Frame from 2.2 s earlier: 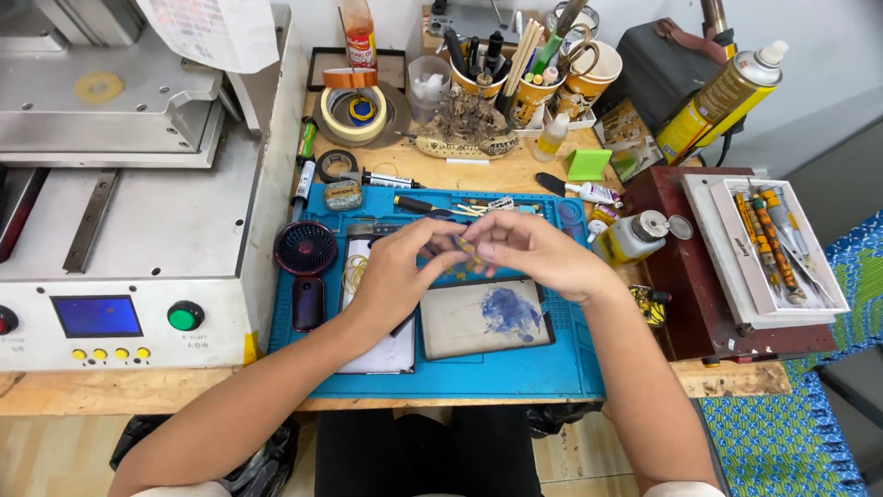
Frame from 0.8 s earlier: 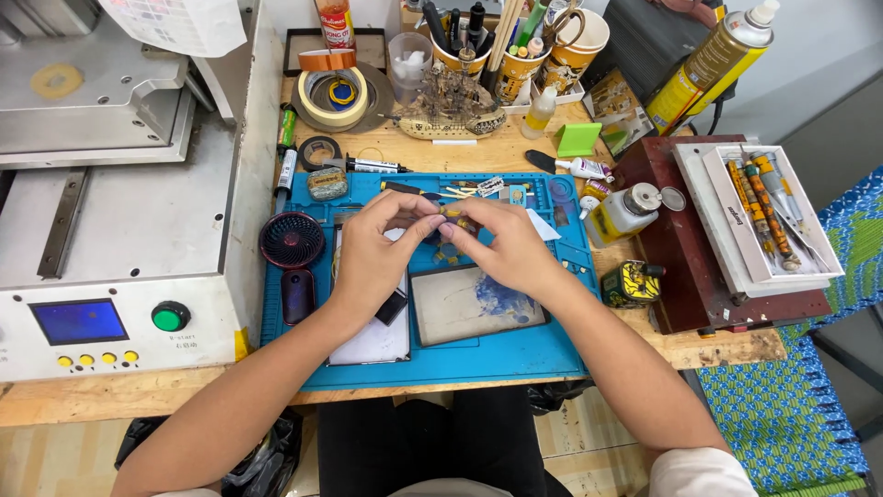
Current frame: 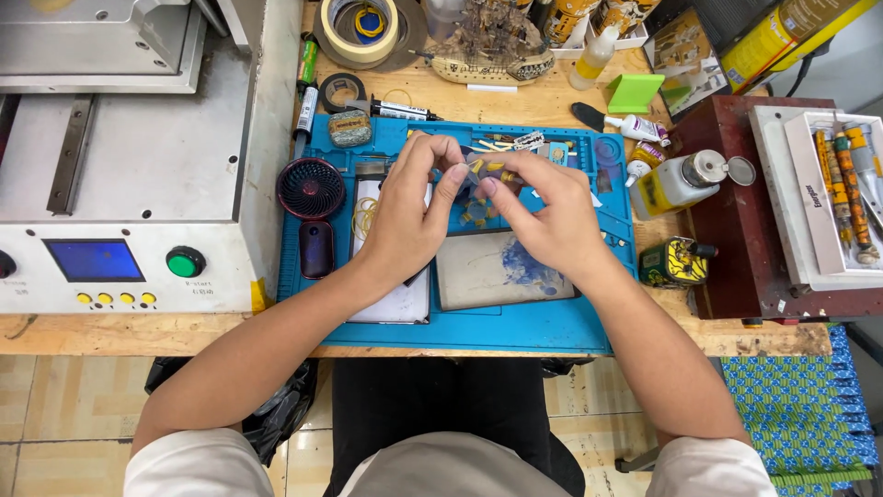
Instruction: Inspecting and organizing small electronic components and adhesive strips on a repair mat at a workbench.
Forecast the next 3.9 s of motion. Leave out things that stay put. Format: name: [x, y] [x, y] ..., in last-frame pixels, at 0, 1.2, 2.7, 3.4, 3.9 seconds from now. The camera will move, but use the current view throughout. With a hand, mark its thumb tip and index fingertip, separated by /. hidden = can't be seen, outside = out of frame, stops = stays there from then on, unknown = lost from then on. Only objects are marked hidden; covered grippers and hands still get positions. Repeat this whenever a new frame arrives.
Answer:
small translucent fan blade with yellow tape pieces: [484, 178] [489, 179] [516, 249] [514, 334] [499, 336]
left hand: [460, 163]/[460, 165] [469, 175]/[469, 176] [511, 253]/[515, 240] [504, 340]/[501, 337] [478, 326]/[477, 322]
right hand: [489, 177]/[477, 159] [491, 186]/[486, 185] [520, 240]/[517, 254] [516, 322]/[505, 322] [502, 337]/[496, 334]

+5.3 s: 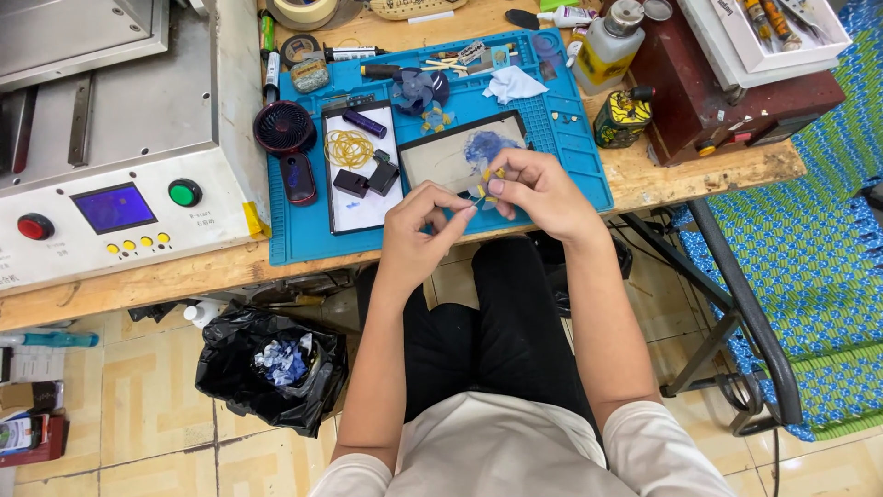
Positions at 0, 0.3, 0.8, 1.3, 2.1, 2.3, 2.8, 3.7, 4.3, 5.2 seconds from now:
small translucent fan blade with yellow tape pieces: [490, 185] [481, 200] [489, 186] [490, 191] [488, 192] [501, 177] [496, 165] [483, 172] [477, 174] [477, 179]
left hand: [470, 213]/[470, 204] [448, 199]/[448, 198] [477, 214]/[474, 204] [476, 217]/[472, 220] [455, 205]/[454, 207] [470, 225]/[467, 230] [439, 193]/[442, 192] [467, 166]/[453, 160] [468, 173]/[459, 171] [462, 173]/[459, 174]
right hand: [491, 186]/[484, 185] [479, 204]/[474, 200] [488, 188]/[484, 184] [484, 189]/[488, 193] [490, 192]/[485, 188] [495, 177]/[500, 179] [493, 169]/[496, 172] [483, 183]/[483, 172] [473, 183]/[464, 167] [469, 191]/[465, 167]

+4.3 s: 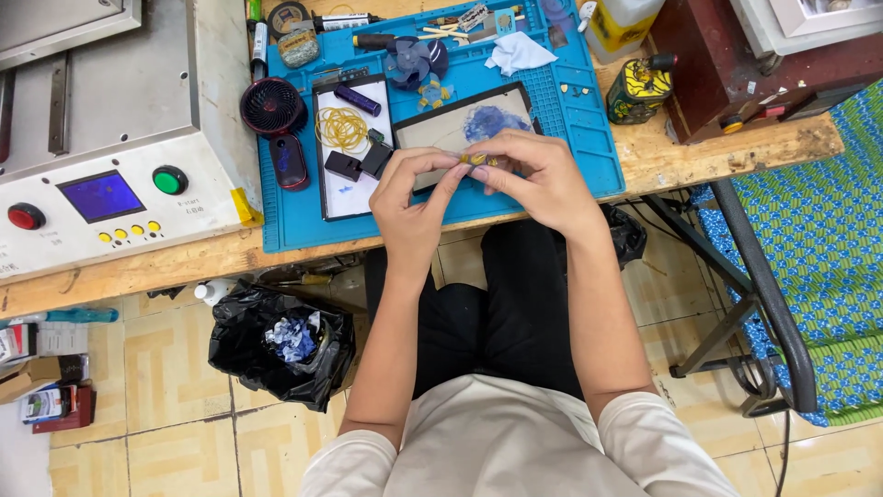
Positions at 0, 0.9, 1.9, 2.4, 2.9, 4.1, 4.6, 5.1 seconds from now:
small translucent fan blade with yellow tape pieces: [476, 162] [476, 166] [483, 173] hidden hidden [408, 7] [412, 36] [410, 34]
left hand: [465, 161]/[456, 160] [460, 160]/[457, 162] [462, 170]/[456, 166] [443, 120]/[456, 152] [443, 143]/[462, 159] outside [392, 28]/[383, 16] [386, 26]/[379, 13]

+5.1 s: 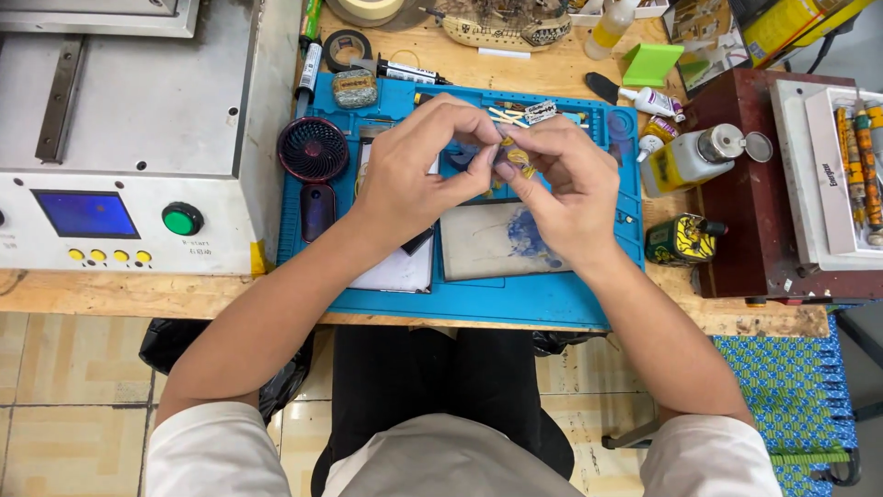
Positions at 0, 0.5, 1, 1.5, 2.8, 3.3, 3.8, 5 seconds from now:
small translucent fan blade with yellow tape pieces: [513, 156] [515, 146] [559, 111] [523, 140] [512, 154] [520, 158] [535, 140] [522, 145]
left hand: [492, 143]/[495, 137] [492, 148]/[492, 136] [482, 137]/[477, 129] [507, 156]/[486, 138] [490, 145]/[492, 151] [480, 131]/[482, 135] [484, 132]/[486, 141] [501, 144]/[492, 146]
right hand: [501, 161]/[509, 127] [507, 154]/[506, 129] [547, 122]/[546, 118] [524, 152]/[508, 137] [508, 167]/[516, 137] [517, 167]/[522, 163] [537, 150]/[544, 137] [513, 159]/[515, 135]

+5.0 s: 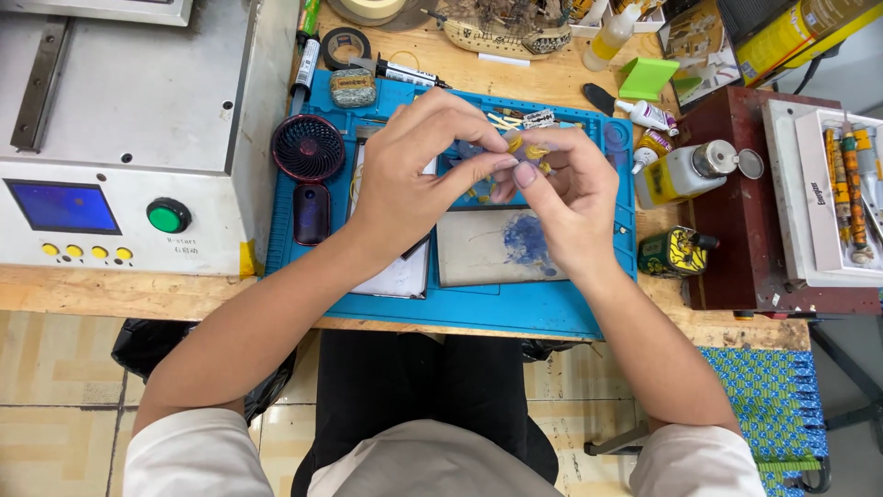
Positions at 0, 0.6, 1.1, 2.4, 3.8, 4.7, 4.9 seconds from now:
small translucent fan blade with yellow tape pieces: [528, 153] [519, 156] [530, 144] [524, 152] [534, 142] [531, 133] [527, 139]
left hand: [509, 151]/[500, 152] [498, 144]/[499, 141] [490, 139]/[492, 137] [497, 131]/[497, 138] [509, 153]/[515, 128] [499, 141]/[500, 113] [488, 127]/[495, 106]
right hand: [517, 166]/[519, 143] [507, 169]/[521, 138] [524, 158]/[527, 147] [516, 159]/[515, 153] [532, 150]/[533, 148] [529, 145]/[530, 137] [521, 149]/[523, 149]

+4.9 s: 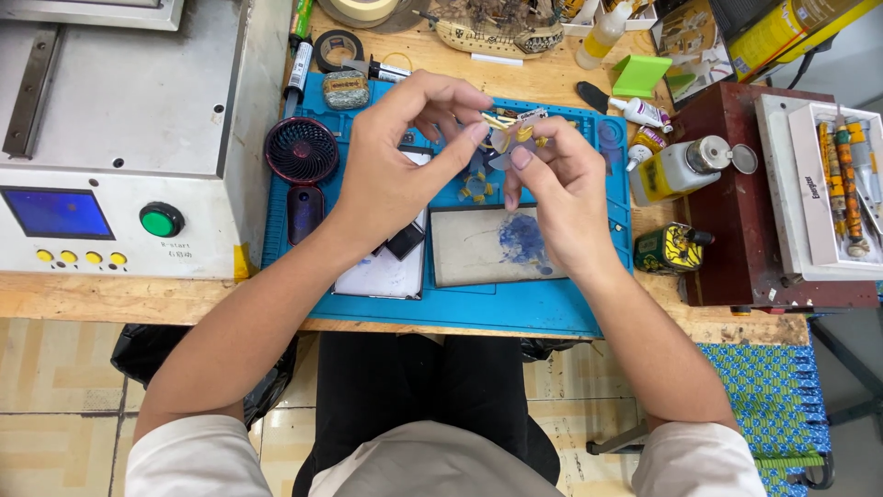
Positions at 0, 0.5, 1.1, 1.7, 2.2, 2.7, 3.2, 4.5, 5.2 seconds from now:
small translucent fan blade with yellow tape pieces: [519, 138] [541, 127] [527, 132] [502, 138] [494, 157] [490, 156] [494, 154] [517, 146] [513, 158]
left hand: [479, 127]/[485, 106] [467, 142]/[481, 141] [406, 160]/[410, 152] [449, 117]/[428, 113] [480, 146]/[486, 142] [476, 141]/[478, 139] [478, 138]/[482, 132] [484, 146]/[488, 146] [494, 155]/[499, 135]
right hand: [513, 149]/[515, 148] [537, 136]/[548, 132] [528, 136]/[526, 137] [496, 153]/[490, 142] [484, 171]/[485, 140] [484, 165]/[483, 137] [488, 160]/[491, 130] [521, 149]/[522, 177] [506, 157]/[513, 179]

